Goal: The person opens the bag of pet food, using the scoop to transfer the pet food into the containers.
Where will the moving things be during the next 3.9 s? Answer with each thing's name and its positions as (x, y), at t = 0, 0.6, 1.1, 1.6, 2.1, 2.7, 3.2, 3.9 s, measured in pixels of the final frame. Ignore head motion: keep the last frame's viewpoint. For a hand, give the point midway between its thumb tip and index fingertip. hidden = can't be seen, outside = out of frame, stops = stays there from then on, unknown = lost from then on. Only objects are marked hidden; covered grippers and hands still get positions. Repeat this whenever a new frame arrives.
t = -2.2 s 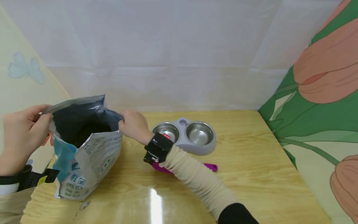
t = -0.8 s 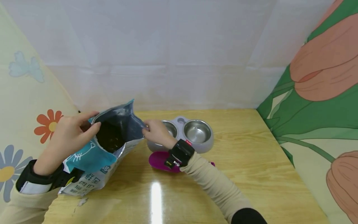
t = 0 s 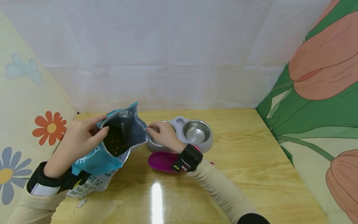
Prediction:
magenta plastic scoop: (173, 163) (173, 163) (173, 163) (175, 163) (174, 163) (180, 159) (176, 139) (140, 135)
right hand: (154, 130) (180, 146) (200, 161) (203, 169) (201, 171) (210, 166) (207, 147) (174, 137)

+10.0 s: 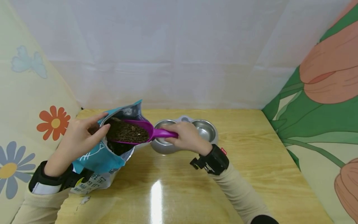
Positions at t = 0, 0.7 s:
magenta plastic scoop: (138, 133) (155, 127)
right hand: (168, 135) (187, 129)

